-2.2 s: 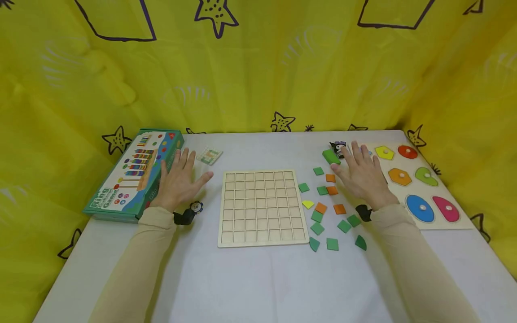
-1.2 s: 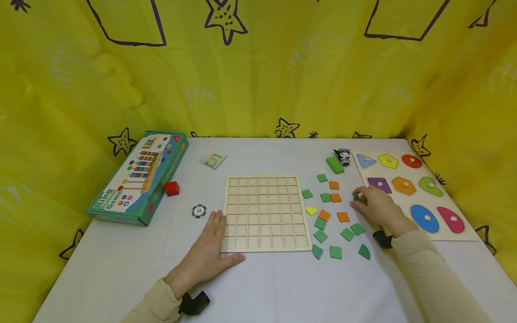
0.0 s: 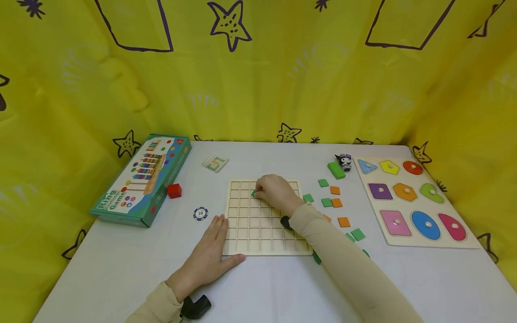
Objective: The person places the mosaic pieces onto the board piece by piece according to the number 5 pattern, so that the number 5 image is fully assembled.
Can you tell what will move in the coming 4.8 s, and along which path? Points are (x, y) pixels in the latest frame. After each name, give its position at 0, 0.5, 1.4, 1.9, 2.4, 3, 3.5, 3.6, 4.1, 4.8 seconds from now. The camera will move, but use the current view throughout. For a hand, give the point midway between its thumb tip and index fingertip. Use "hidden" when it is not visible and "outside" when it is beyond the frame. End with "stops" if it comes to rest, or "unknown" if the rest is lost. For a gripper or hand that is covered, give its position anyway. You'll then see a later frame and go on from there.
green square mosaic piece: (323, 183) (323, 183) (322, 182) (275, 186) (264, 192) stops
green square mosaic piece: (308, 198) (308, 198) (308, 198) (308, 198) (308, 198) (308, 198) (309, 198) (309, 195) (275, 192) (275, 193)
right hand: (259, 196) (263, 194) (327, 184) (283, 189) (269, 197) (313, 192) (312, 199) (311, 196) (281, 194) (299, 192)

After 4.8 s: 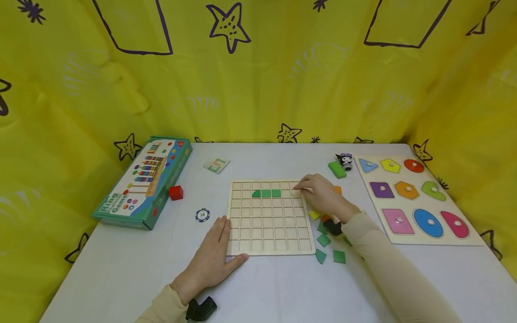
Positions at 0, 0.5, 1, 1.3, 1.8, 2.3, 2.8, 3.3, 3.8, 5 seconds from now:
green square mosaic piece: (329, 202) (329, 202) (314, 192) (289, 193) stops
orange square mosaic piece: (338, 189) (338, 189) (338, 189) (338, 189) (338, 189) (336, 189) (336, 189) (306, 185) (258, 202) (257, 202)
right hand: (301, 192) (333, 204) (315, 195) (292, 193) (290, 196) (340, 189) (339, 192) (309, 185) (262, 204) (309, 196)

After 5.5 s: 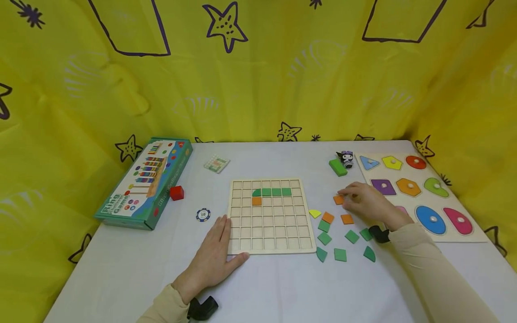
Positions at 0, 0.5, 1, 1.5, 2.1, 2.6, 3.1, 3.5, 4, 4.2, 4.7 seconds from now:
orange square mosaic piece: (338, 199) (322, 195) (268, 203) (256, 210) stops
orange square mosaic piece: (328, 217) (328, 217) (328, 217) (328, 217) (328, 217) (327, 217) (332, 214) (329, 210) (275, 207) (267, 209) (268, 210)
right hand: (345, 200) (326, 197) (273, 207) (261, 214) (297, 204) (330, 214) (336, 215) (330, 210) (278, 211) (270, 213) (290, 207)

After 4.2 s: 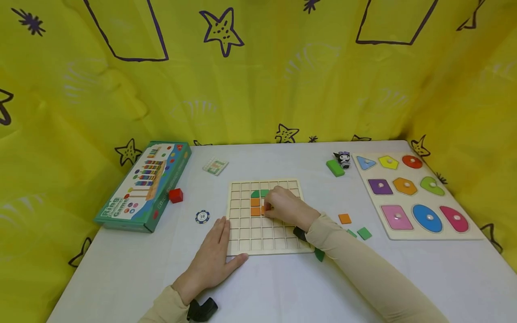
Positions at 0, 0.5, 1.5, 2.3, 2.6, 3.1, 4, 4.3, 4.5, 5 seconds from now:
orange square mosaic piece: (344, 219) (344, 219) (326, 208) (275, 210) stops
yellow quarter-circle mosaic piece: (313, 213) (313, 213) (313, 213) hidden hidden (313, 213) (285, 209) stops
right hand: (268, 214) (288, 208) (330, 210) (280, 213) (288, 209) (319, 213) (289, 212) (287, 214) (291, 213) (326, 224)

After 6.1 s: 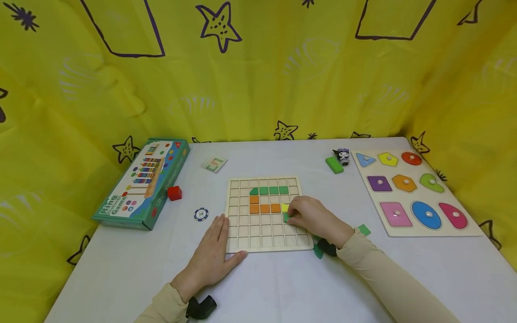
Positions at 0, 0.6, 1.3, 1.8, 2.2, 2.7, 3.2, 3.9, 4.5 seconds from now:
green square mosaic piece: (321, 236) (321, 236) (319, 235) (289, 229) stops
green square mosaic piece: hidden hidden hidden (349, 232) (349, 232) (349, 232) (348, 232) (293, 238) (277, 240)
right hand: (292, 220) (316, 222) (323, 236) (297, 233) (293, 233) (341, 226) (352, 235) (301, 240) (286, 244)

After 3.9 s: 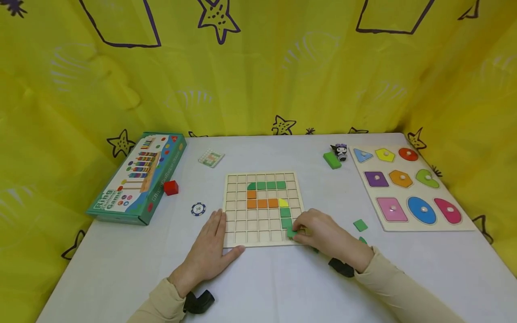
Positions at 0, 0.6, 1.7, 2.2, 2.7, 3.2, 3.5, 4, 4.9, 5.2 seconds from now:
green square mosaic piece: (291, 233) (275, 235) (276, 235) (276, 235) (276, 235) (276, 235) (276, 235) (276, 235) hidden hidden
green quarter-circle mosaic piece: (363, 240) (363, 240) (360, 241) (296, 230) (290, 232) (287, 234) (287, 234) (287, 234) hidden hidden
green quarter-circle mosaic piece: (316, 249) (316, 249) (316, 249) (316, 249) (316, 249) (316, 249) (316, 243) (309, 237) (250, 234) (250, 235)
right hand: (299, 235) (284, 239) (357, 245) (298, 235) (290, 237) (304, 232) (317, 246) (311, 242) (256, 238) (256, 240)

